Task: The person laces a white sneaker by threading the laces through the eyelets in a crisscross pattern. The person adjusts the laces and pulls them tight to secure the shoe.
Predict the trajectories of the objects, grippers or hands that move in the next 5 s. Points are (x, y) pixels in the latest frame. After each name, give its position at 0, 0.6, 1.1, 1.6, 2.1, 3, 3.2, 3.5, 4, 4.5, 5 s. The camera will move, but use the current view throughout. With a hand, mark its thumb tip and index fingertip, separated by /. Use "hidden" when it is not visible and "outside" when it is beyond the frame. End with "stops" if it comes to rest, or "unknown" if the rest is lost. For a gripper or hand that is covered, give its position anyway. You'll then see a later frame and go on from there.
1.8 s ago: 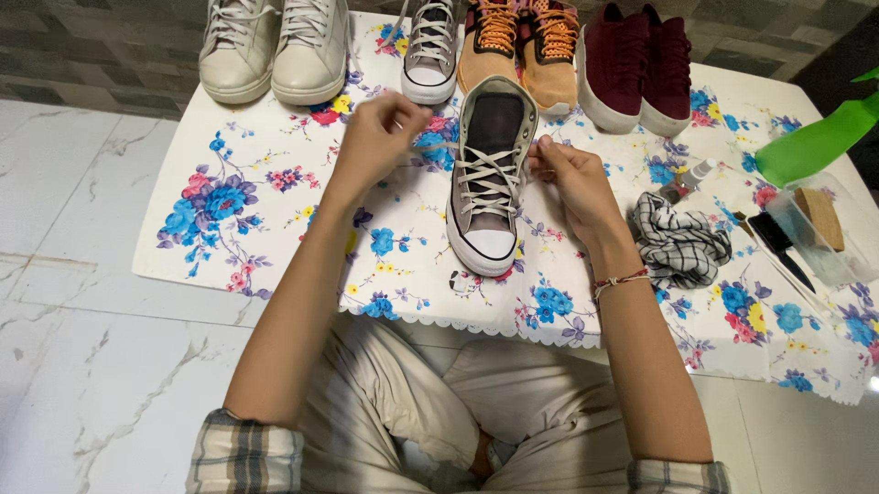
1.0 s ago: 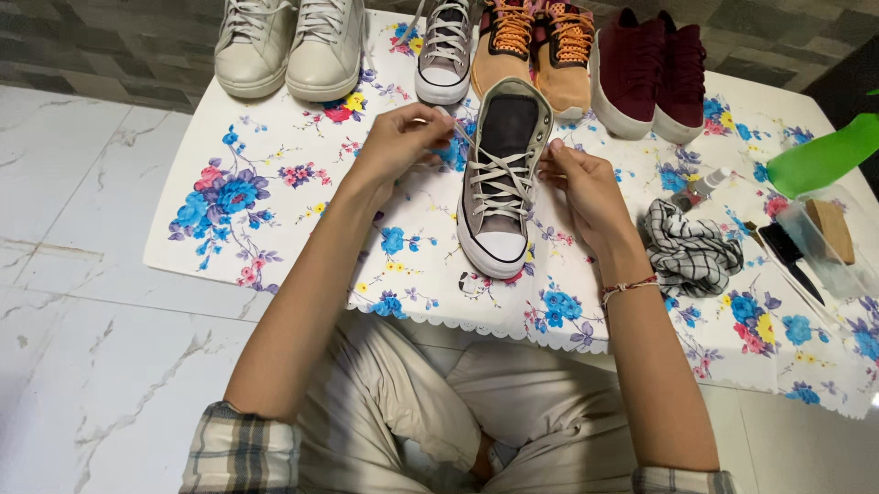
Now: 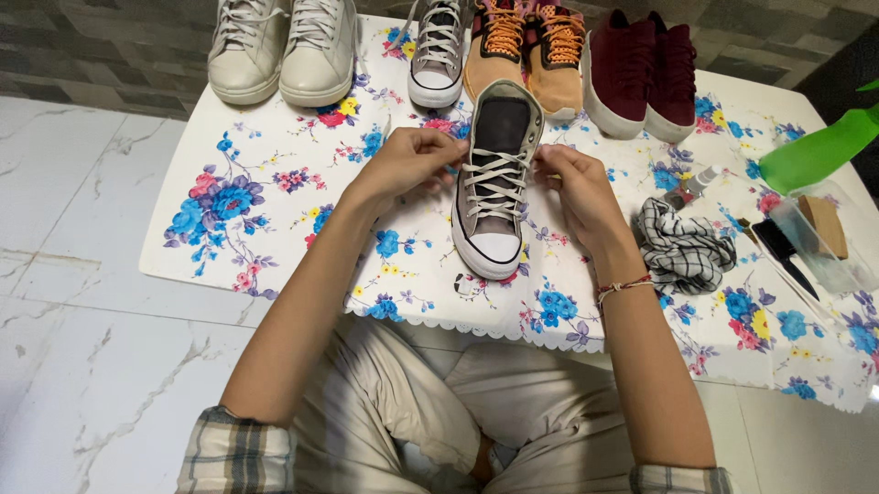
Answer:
left hand: (467, 145)/(464, 157) (449, 124)/(446, 130) (425, 112)/(424, 118) (421, 108)/(424, 115) (438, 135)/(443, 144) (433, 131)/(431, 135) (427, 123)/(424, 122) (426, 115)/(424, 116) (422, 144)/(419, 148) (441, 115)/(417, 120) (487, 142)/(476, 133)
right hand: (544, 146)/(530, 154) (551, 155)/(546, 154) (581, 154)/(576, 155) (592, 154)/(587, 155) (570, 151)/(563, 150) (561, 157)/(549, 165) (580, 145)/(567, 159) (596, 132)/(575, 156) (579, 177)/(579, 190) (586, 212)/(587, 208) (547, 151)/(545, 140)

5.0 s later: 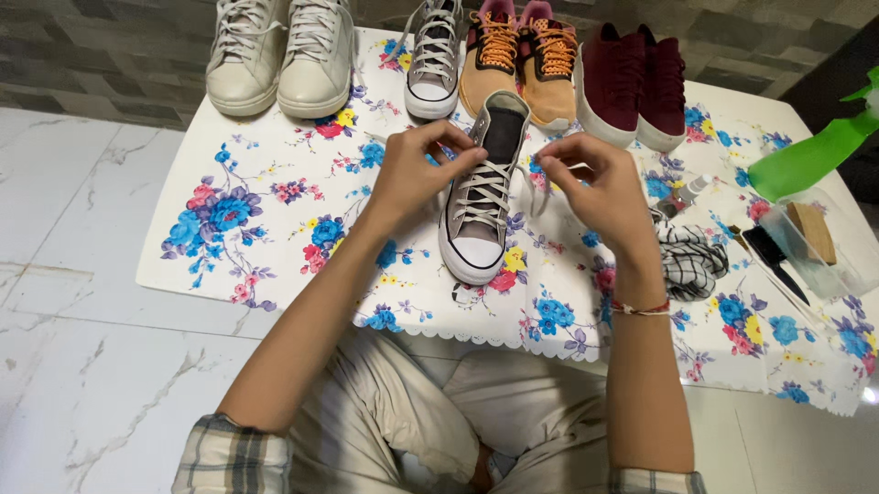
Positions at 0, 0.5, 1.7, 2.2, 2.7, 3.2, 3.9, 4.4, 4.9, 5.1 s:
left hand: (482, 152)/(471, 143) (468, 149)/(467, 143) (454, 137)/(455, 133) (394, 110)/(398, 115) (353, 101)/(361, 102) (357, 105)/(362, 108) (400, 149)/(405, 144) (344, 142)/(344, 131) (363, 131)/(363, 134) (397, 106)/(398, 107)
right hand: (541, 160)/(539, 150) (488, 141)/(490, 139) (511, 125)/(519, 107) (542, 138)/(546, 133) (543, 143)/(540, 136) (546, 142)/(546, 131) (542, 134)/(541, 133) (542, 133)/(540, 135) (542, 131)/(536, 136) (552, 127)/(539, 134)

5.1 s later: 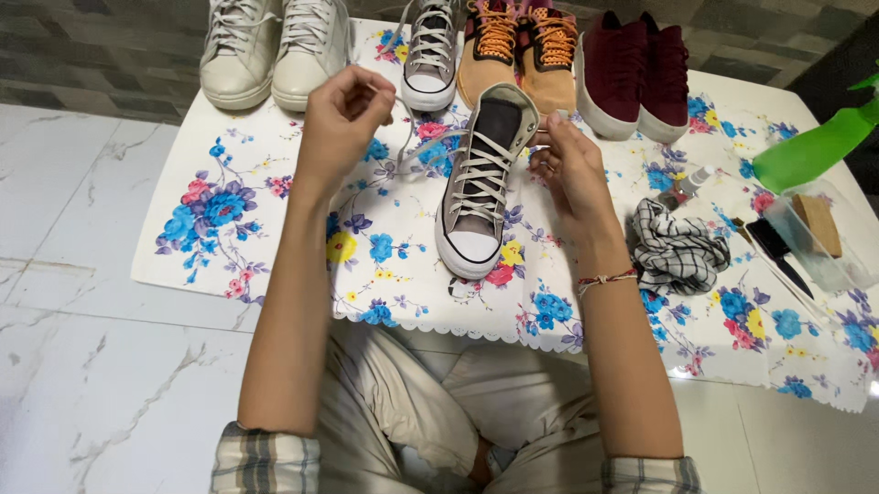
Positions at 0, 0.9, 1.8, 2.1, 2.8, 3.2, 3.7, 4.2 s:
white shoelace: (479, 173) (482, 180) (487, 194) (487, 191) (481, 175) stops
left hand: (390, 98)/(391, 99) (505, 134)/(500, 128) (518, 140)/(515, 135) (520, 141)/(516, 133) (466, 99)/(489, 103) (459, 95)/(481, 100) (463, 97)/(486, 92) (474, 114)/(482, 80)
right hand: (550, 118)/(537, 125) (529, 132)/(529, 131) (534, 131)/(530, 132) (526, 148)/(523, 140) (593, 122)/(587, 123) (666, 127)/(661, 130) (582, 138)/(576, 134) (523, 147)/(521, 150)

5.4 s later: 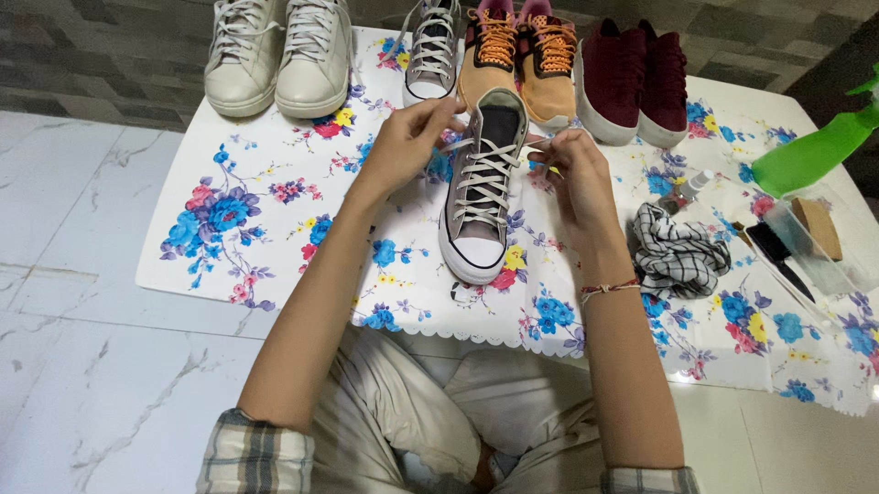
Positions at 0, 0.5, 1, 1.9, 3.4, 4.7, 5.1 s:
left hand: (462, 105)/(471, 103) (411, 86)/(440, 141) (409, 85)/(424, 106) (426, 135)/(417, 136) (483, 139)/(467, 131) (454, 121)/(454, 115) (403, 97)/(404, 93)
right hand: (556, 140)/(556, 142) (572, 138)/(565, 136) (559, 151)/(526, 163) (647, 136)/(627, 130) (505, 140)/(514, 123) (516, 117)/(541, 94) (526, 129)/(535, 116)

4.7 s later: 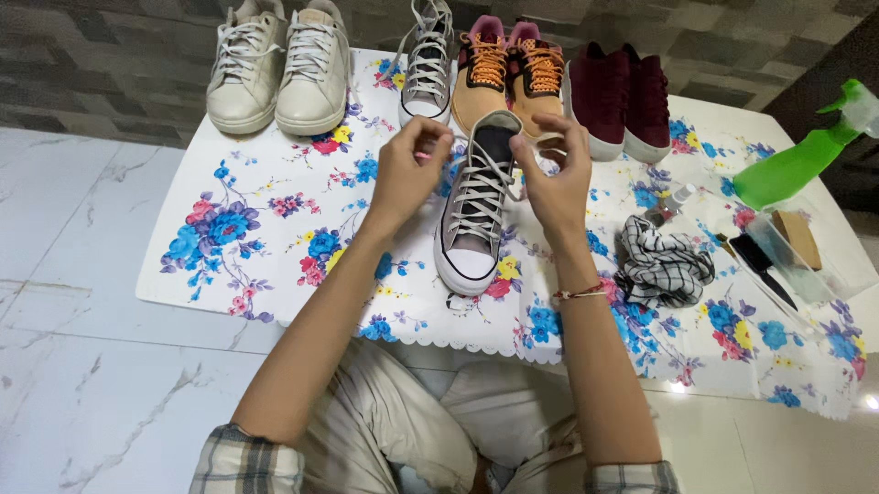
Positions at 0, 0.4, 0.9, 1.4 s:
left hand: (451, 138)/(451, 133) (402, 116)/(402, 112) (371, 120)/(370, 116) (400, 165)/(400, 161)
right hand: (510, 135)/(533, 113) (519, 146)/(528, 134) (524, 148)/(524, 134) (513, 143)/(520, 130)

